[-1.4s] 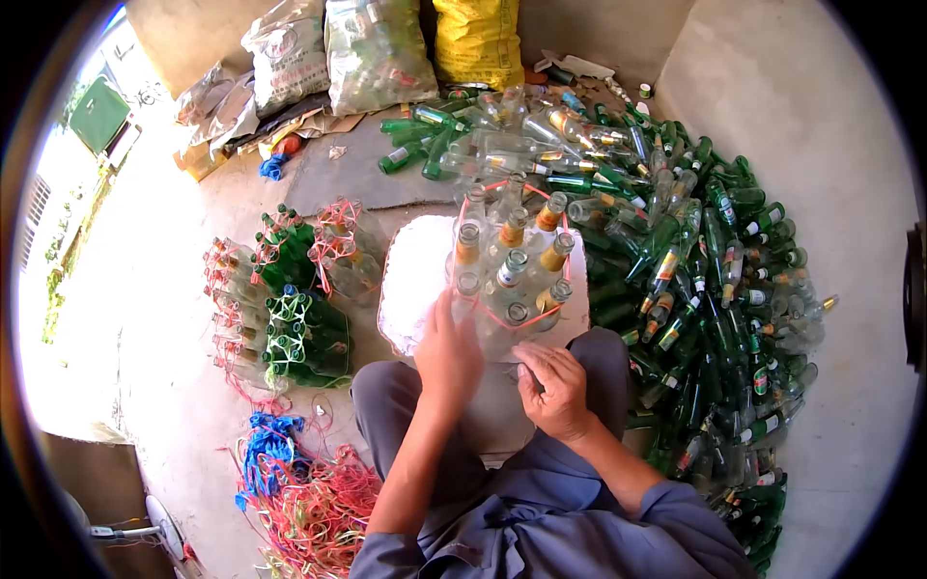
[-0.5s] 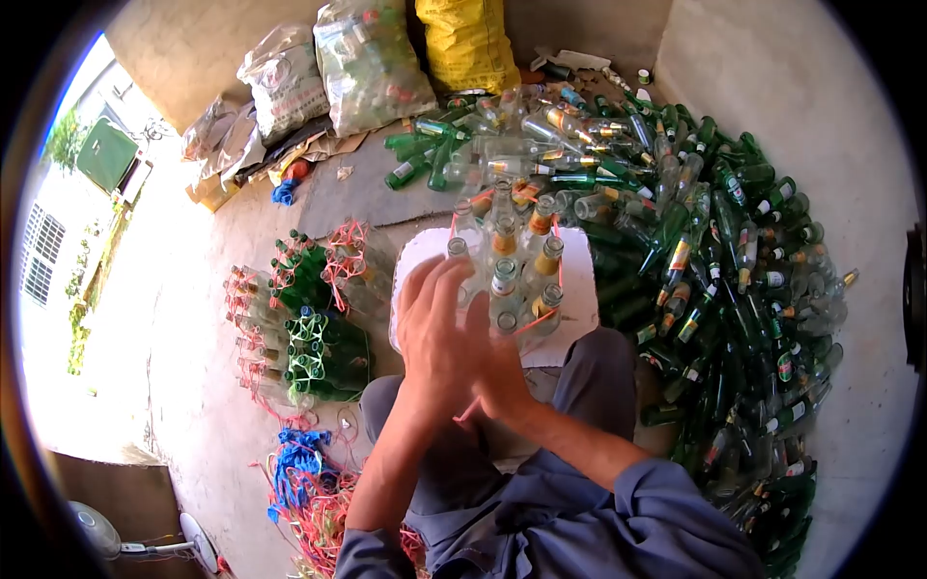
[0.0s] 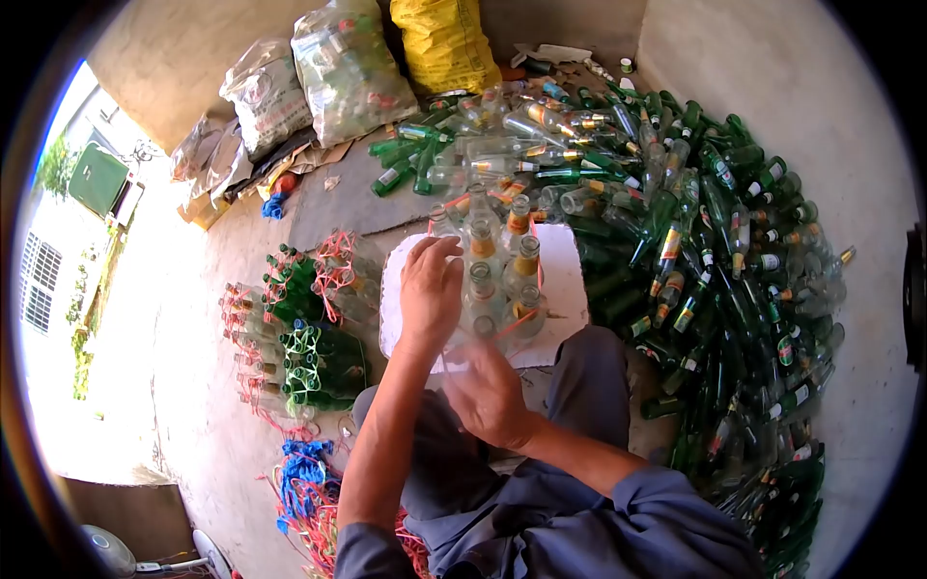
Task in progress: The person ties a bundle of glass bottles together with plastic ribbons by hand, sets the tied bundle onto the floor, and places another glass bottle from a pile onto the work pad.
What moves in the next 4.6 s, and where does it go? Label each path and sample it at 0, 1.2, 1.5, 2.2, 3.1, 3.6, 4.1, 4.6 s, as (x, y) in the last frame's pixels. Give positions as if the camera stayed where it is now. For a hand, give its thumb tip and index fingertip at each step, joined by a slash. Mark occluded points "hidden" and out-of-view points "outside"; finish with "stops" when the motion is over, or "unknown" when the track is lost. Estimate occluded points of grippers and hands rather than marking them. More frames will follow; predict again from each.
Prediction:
red plastic ribbon: (446, 362) (449, 361) (453, 357) (494, 328) (535, 340) (511, 324) (523, 316) (521, 312)
left hand: (454, 261)/(458, 243) (456, 260)/(460, 257) (454, 261)/(459, 255) (447, 262)/(458, 255) (453, 263)/(460, 257) (464, 267)/(462, 260) (509, 334)/(517, 308) (512, 333)/(511, 303)
right hand: (449, 380)/(455, 377) (455, 370)/(456, 399) (465, 368)/(465, 397) (508, 287)/(527, 325) (547, 323)/(536, 335) (512, 344)/(539, 358) (502, 331)/(510, 348) (492, 335)/(509, 344)

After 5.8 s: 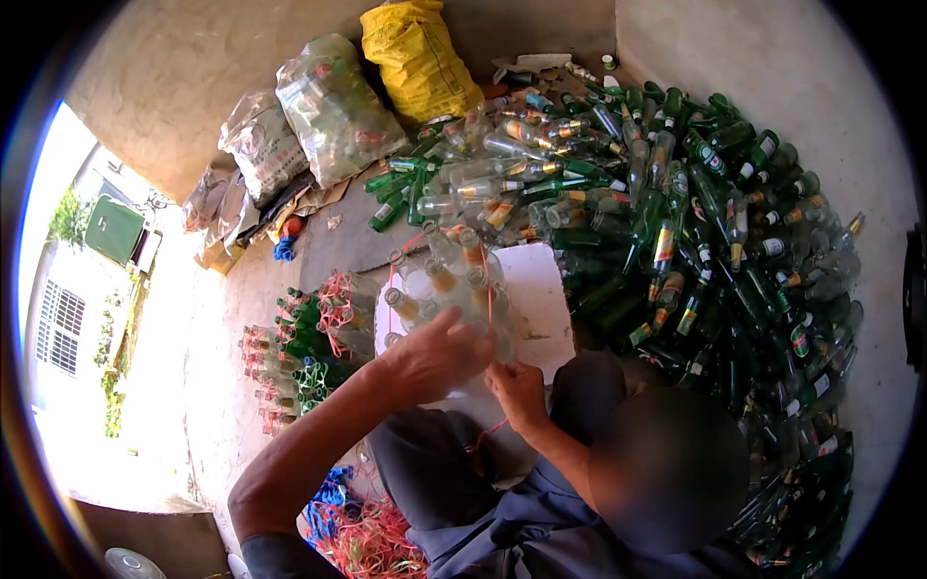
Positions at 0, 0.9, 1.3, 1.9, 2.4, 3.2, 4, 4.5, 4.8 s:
bundle of clear glass bottles: (449, 294) (451, 307) (446, 312) stops
red plastic ribbon: (490, 347) (458, 353) (444, 345) (449, 345) (453, 347) (481, 368) (491, 381) (492, 361) (474, 312)
left hand: (463, 363)/(492, 336) (409, 343)/(423, 340) (413, 305)/(416, 305) (423, 296)/(427, 293) (426, 292)/(427, 295) (459, 354)/(431, 291) (454, 347)/(433, 295) (452, 345)/(433, 298) (455, 341)/(441, 304)
right hand: (489, 359)/(489, 385) (481, 367)/(484, 388) (474, 372)/(479, 389) (474, 378)/(482, 394) (473, 383)/(477, 405) (490, 372)/(502, 393) (502, 394)/(522, 412) (509, 372)/(534, 375) (490, 295)/(513, 302)

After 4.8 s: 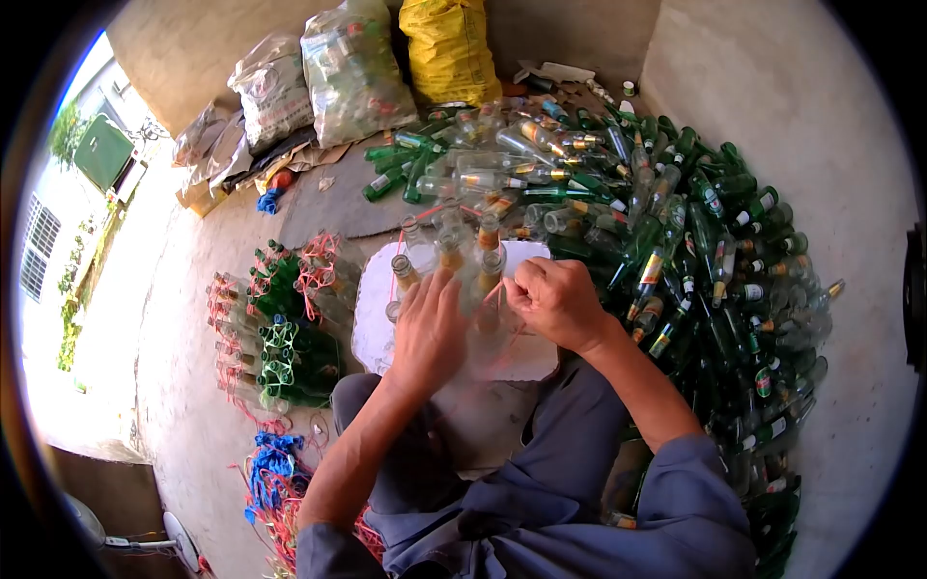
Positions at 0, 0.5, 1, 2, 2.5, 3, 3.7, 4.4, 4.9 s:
red plastic ribbon: (494, 292) (489, 296) (492, 297) (480, 294) (499, 294) (513, 288) (521, 284) (511, 293) (536, 314)
left hand: (461, 319)/(458, 279) (466, 313)/(474, 271) (465, 306)/(487, 282) (421, 276)/(423, 271) (439, 277)/(444, 265) (484, 330)/(498, 322) (484, 325)/(500, 318) (490, 326)/(505, 314) (494, 324)/(502, 306)
right hand: (512, 279)/(536, 289) (491, 295)/(502, 309) (480, 303)/(502, 315) (486, 297)/(502, 315) (521, 280)/(541, 292) (522, 277)/(542, 288) (537, 274)/(560, 282) (473, 249)/(477, 243) (518, 259)/(518, 266)

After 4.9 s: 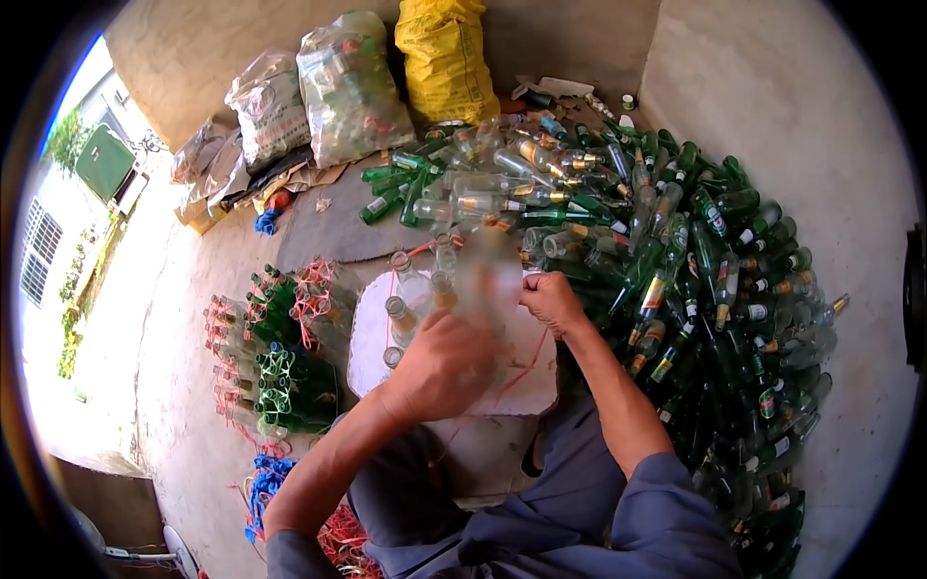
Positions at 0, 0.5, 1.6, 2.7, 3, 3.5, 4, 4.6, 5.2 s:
red plastic ribbon: (533, 352) (521, 359) (473, 290) (508, 281) (513, 281) (512, 279) (503, 264) (471, 258) (502, 285)
left hand: (487, 372)/(495, 354) (483, 327)/(481, 316) (417, 275)/(422, 268) (488, 317)/(496, 290) (487, 321)/(497, 310) (486, 310)/(490, 305) (479, 311)/(484, 303) (472, 287)/(473, 278) (478, 279)/(470, 278)
right hand: (514, 295)/(515, 301) (481, 277)/(475, 285) (486, 298)/(494, 311) (520, 270)/(541, 279) (519, 270)/(537, 278) (528, 271)/(544, 277) (527, 253)/(526, 256) (464, 250)/(465, 252) (467, 260)/(475, 261)

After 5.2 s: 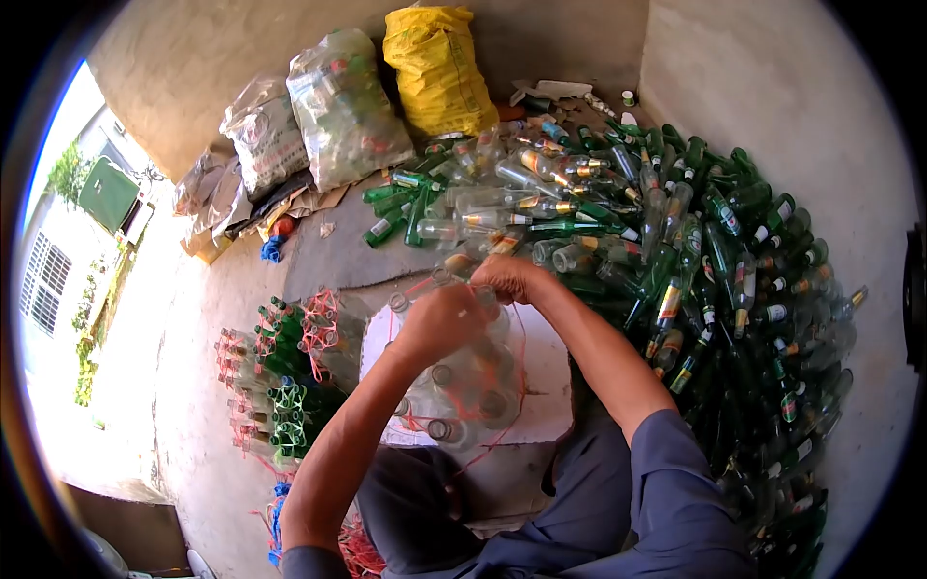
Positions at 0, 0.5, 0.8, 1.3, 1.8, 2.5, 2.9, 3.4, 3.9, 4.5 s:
red plastic ribbon: (507, 318) (495, 306) (498, 303) (472, 298) (469, 300) (487, 282) (478, 302) (469, 280) (467, 283) (455, 282)
left hand: (480, 317)/(472, 316) (476, 317)/(470, 313) (458, 313)/(460, 307) (419, 335)/(424, 332) (428, 333)/(425, 333) (466, 273)/(463, 284) (477, 240)/(476, 238) (459, 244)/(464, 233) (448, 239)/(458, 235) (434, 236)/(443, 234)
right hand: (469, 292)/(478, 293) (496, 294)/(509, 301) (509, 301)/(521, 309) (496, 287)/(500, 294) (503, 277)/(513, 283) (511, 230)/(508, 240) (493, 264)/(486, 279) (433, 407)/(433, 380) (442, 409)/(438, 377) (455, 431)/(425, 400)

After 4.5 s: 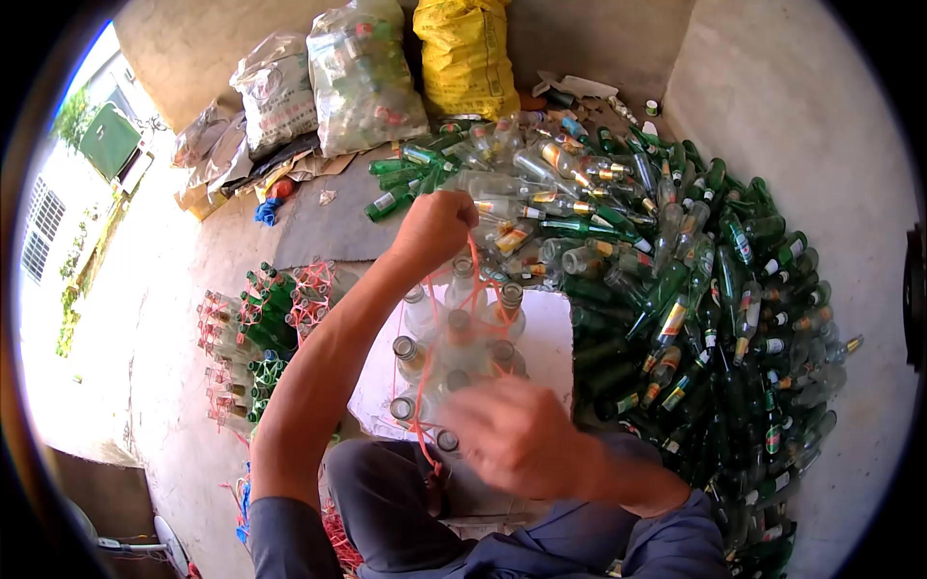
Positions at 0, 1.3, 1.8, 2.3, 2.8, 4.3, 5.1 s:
bundle of clear glass bottles: (459, 356) (455, 357) (453, 363) (453, 362) (445, 359) (453, 369) (443, 374)
red plastic ribbon: (477, 275) (478, 261) (469, 282) (435, 282) (447, 283) (418, 313) (396, 315)
left hand: (459, 222)/(470, 221) (477, 201)/(482, 202) (438, 263)/(451, 250) (388, 280)/(389, 263) (438, 290)/(434, 284) (427, 292)/(427, 292) (347, 302)/(352, 280)
right hand: (473, 447)/(444, 412) (443, 324)/(486, 298) (451, 322)/(493, 304) (448, 321)/(487, 299) (448, 313)/(468, 284) (424, 301)/(427, 284) (428, 287)/(435, 278)

